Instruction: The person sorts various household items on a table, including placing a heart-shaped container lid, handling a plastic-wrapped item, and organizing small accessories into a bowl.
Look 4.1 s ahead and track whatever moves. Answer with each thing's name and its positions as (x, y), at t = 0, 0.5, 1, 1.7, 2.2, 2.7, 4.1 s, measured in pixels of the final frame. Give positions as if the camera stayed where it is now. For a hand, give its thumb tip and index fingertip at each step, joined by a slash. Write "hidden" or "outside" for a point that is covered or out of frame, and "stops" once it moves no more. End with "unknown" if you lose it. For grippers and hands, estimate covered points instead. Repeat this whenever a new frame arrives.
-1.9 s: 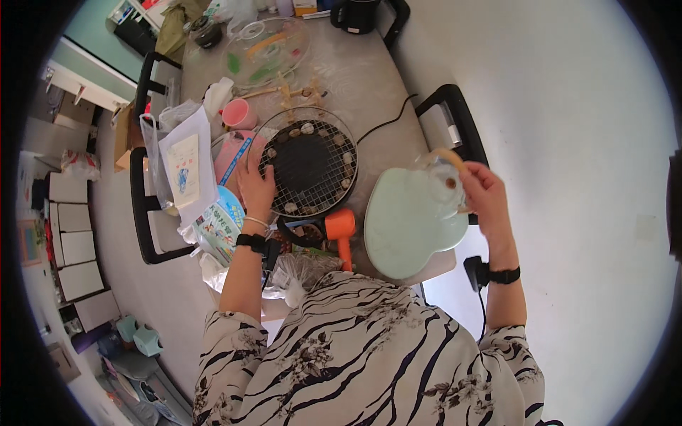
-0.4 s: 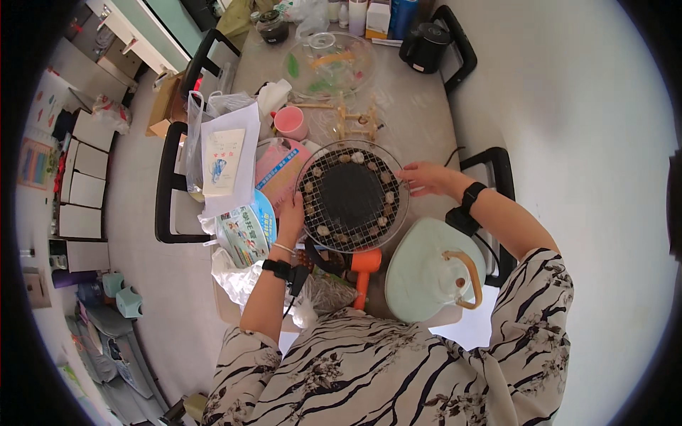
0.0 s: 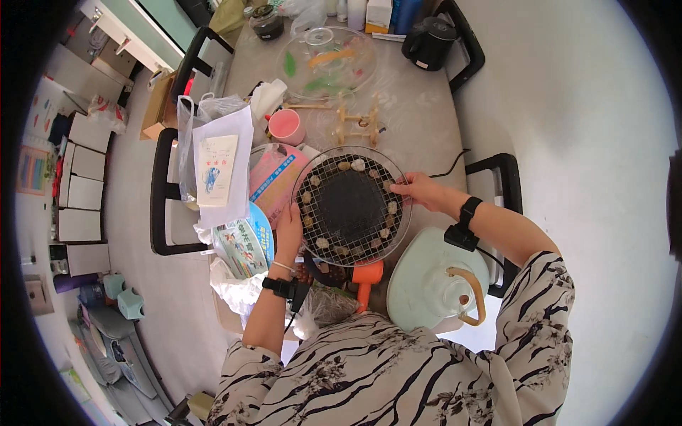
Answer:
glass teapot with wooden handle: (455, 295) (455, 295) (455, 295) (455, 295) (455, 295) (455, 295) (442, 96)
round black stove with wire grill: (350, 204) (386, 174) (448, 108) (423, 112) (427, 111) (440, 115) (440, 115)
left hand: (296, 204)/(294, 201) (316, 172)/(312, 159) (394, 88)/(397, 99) (380, 104)/(375, 111) (380, 106)/(384, 97) (368, 169)/(375, 167) (315, 246)/(323, 245)
right hand: (390, 187)/(392, 186) (436, 150)/(436, 153) (488, 94)/(490, 103) (457, 101)/(460, 105) (462, 102)/(476, 97) (512, 180)/(508, 157) (464, 64)/(458, 70)

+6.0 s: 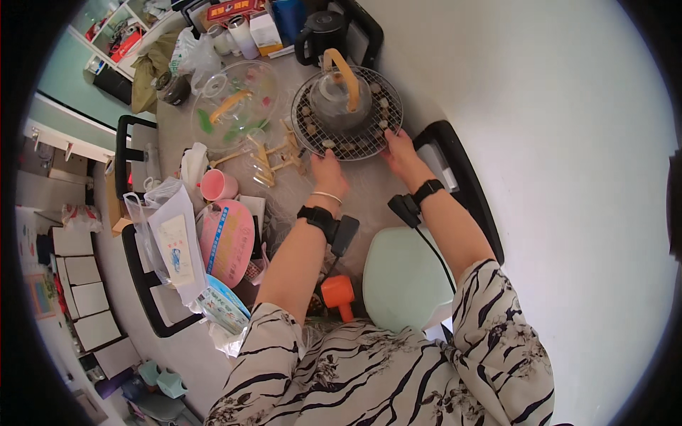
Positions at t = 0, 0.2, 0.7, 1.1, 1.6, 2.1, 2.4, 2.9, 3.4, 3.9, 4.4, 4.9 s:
mint green heart-shaped lid: (407, 277) (407, 277) (414, 277) (396, 243) (393, 238) (392, 226) (396, 226) (403, 229) (400, 229) (396, 237) stops
heart-shaped compartment box: hidden hidden (413, 287) (396, 252) (393, 246) (392, 234) (396, 233) (404, 236) (401, 234) (400, 240) (400, 240) hidden
orange lint remover: (338, 293) (338, 293) (338, 293) (338, 293) (338, 293) (338, 293) (338, 293) (338, 293) (338, 293) (338, 293) (349, 290) (415, 194)
black headband: (293, 301) (293, 301) (293, 301) (293, 301) (293, 301) (293, 301) (293, 301) (293, 301) (293, 301) (293, 301) (299, 295) (272, 297)
light blue pen: (299, 289) (299, 289) (299, 289) (299, 289) (299, 289) (299, 289) (299, 289) (299, 289) (299, 289) (299, 289) (299, 279) (277, 297)
left hand: (329, 149)/(328, 148) (326, 158)/(323, 157) (380, 257)/(375, 253) (355, 227)/(356, 225) (352, 228)/(349, 225) (357, 248)/(344, 243) (357, 242)/(345, 233) (366, 242)/(356, 234) (363, 240)/(346, 232) (282, 302)/(279, 291) (281, 293)/(280, 283) (259, 289)/(259, 285)
right hand: (389, 129)/(386, 127) (407, 140)/(402, 141) (439, 302)/(434, 301) (411, 265)/(414, 263) (413, 255)/(415, 248) (431, 230)/(438, 221) (439, 234)/(444, 227) (450, 240)/(448, 237) (451, 234)/(445, 231) (366, 296)/(373, 274) (347, 290)/(367, 254) (415, 204)/(436, 169)

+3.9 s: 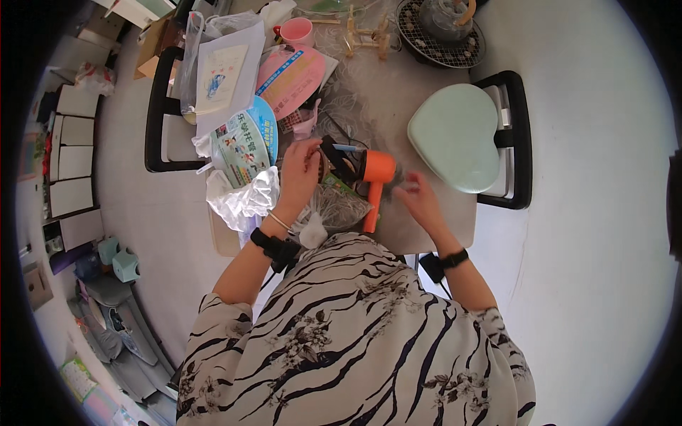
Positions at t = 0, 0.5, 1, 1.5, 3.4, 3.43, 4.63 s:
orange lint remover: (378, 174) (392, 170) (481, 114) (481, 116) (498, 109) stops
black headband: (338, 159) (341, 155) (317, 141) (307, 149) (473, 111) stops
black hair tie: hidden hidden (369, 186) (369, 186) (369, 186) (369, 186) (369, 170)
light blue pen: (346, 148) (347, 140) (318, 147) hidden hidden hidden (328, 135)
left hand: (320, 154)/(323, 142) (316, 152)/(321, 139) (302, 133)/(300, 132) (289, 140)/(296, 147) (348, 134)/(352, 129) (348, 129)/(353, 124) (380, 162)/(384, 168)
right hand: (397, 191)/(410, 174) (382, 176)/(416, 148) (474, 125)/(499, 107) (362, 156)/(351, 142) (494, 138)/(504, 130) (495, 140)/(504, 132) (408, 172)/(409, 171)

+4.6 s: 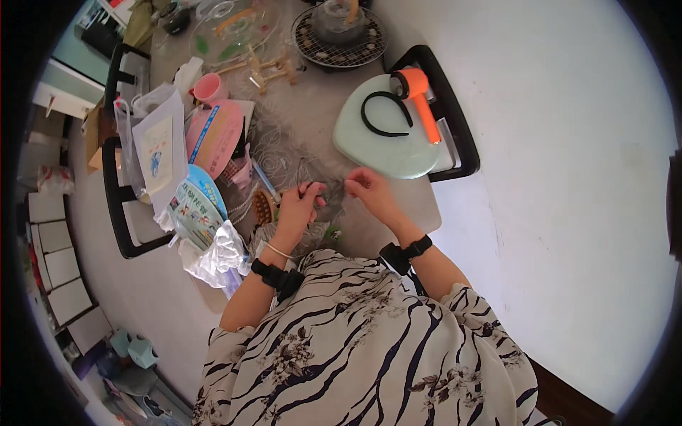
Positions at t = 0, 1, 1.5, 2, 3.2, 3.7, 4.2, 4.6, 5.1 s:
mint green heart-shaped lid: (384, 128) (384, 128) (384, 128) (384, 128) (384, 128) (398, 118) (439, 95) (448, 99) (449, 97)
orange lint remover: (413, 89) (413, 89) (413, 89) (413, 89) (407, 97) (374, 151) (454, 142) (476, 139) (479, 143)
black headband: (384, 113) (384, 113) (384, 113) (384, 113) (379, 121) (359, 152) (443, 107) (455, 105) (460, 103)
thin black hair tie: (302, 173) (311, 153) (318, 136) (317, 125) (314, 126) (331, 115) hidden hidden hidden
black hair tie: (313, 194) (325, 170) (331, 171) (333, 169) (330, 168) (336, 162) (388, 120) (380, 143) (394, 131)
left hand: (317, 185)/(324, 188) (319, 164)/(321, 160) (329, 147)/(337, 144) (329, 137)/(337, 137) (328, 140)/(334, 141) (345, 132)/(350, 132) (389, 104)/(397, 111) (380, 131)/(388, 135) (405, 123)/(414, 129)
right hand: (348, 183)/(349, 181) (354, 159)/(336, 144) (359, 164)/(343, 151) (360, 163)/(347, 142) (397, 125)/(404, 119) (377, 174)/(391, 153) (444, 157)/(462, 137) (457, 150)/(478, 135) (458, 154)/(478, 139)

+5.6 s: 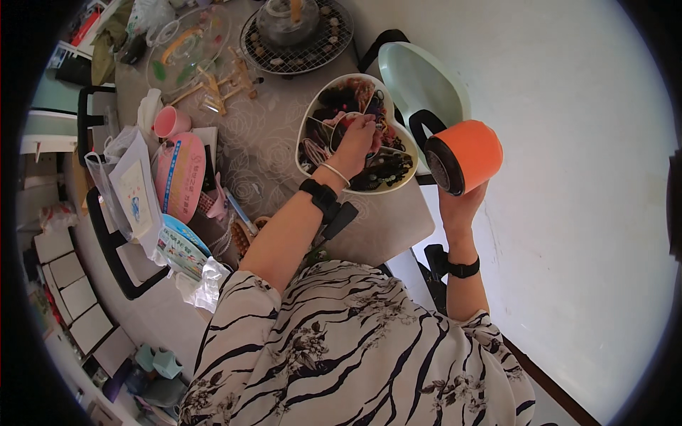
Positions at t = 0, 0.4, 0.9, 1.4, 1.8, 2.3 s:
mint green heart-shaped lid: (423, 94) (423, 93) (412, 91) (346, 137) (357, 141) (352, 141)
orange lint remover: (465, 157) (465, 158) (448, 164) (357, 181) (396, 154) (409, 169)
black headband: (424, 125) (424, 127) (407, 135) (334, 197) (356, 182) (362, 192)
black hair tie: (373, 130) (383, 175) hidden hidden hidden hidden
left hand: (372, 121)/(379, 122) (383, 148)/(389, 152) (354, 176)/(362, 167) (289, 201)/(293, 195) (325, 183)/(333, 181) (313, 241)/(322, 234)
right hand: (436, 166)/(467, 144) (440, 166)/(471, 149) (426, 172)/(452, 147) (360, 204)/(363, 181) (378, 175)/(383, 164) (390, 189)/(392, 180)

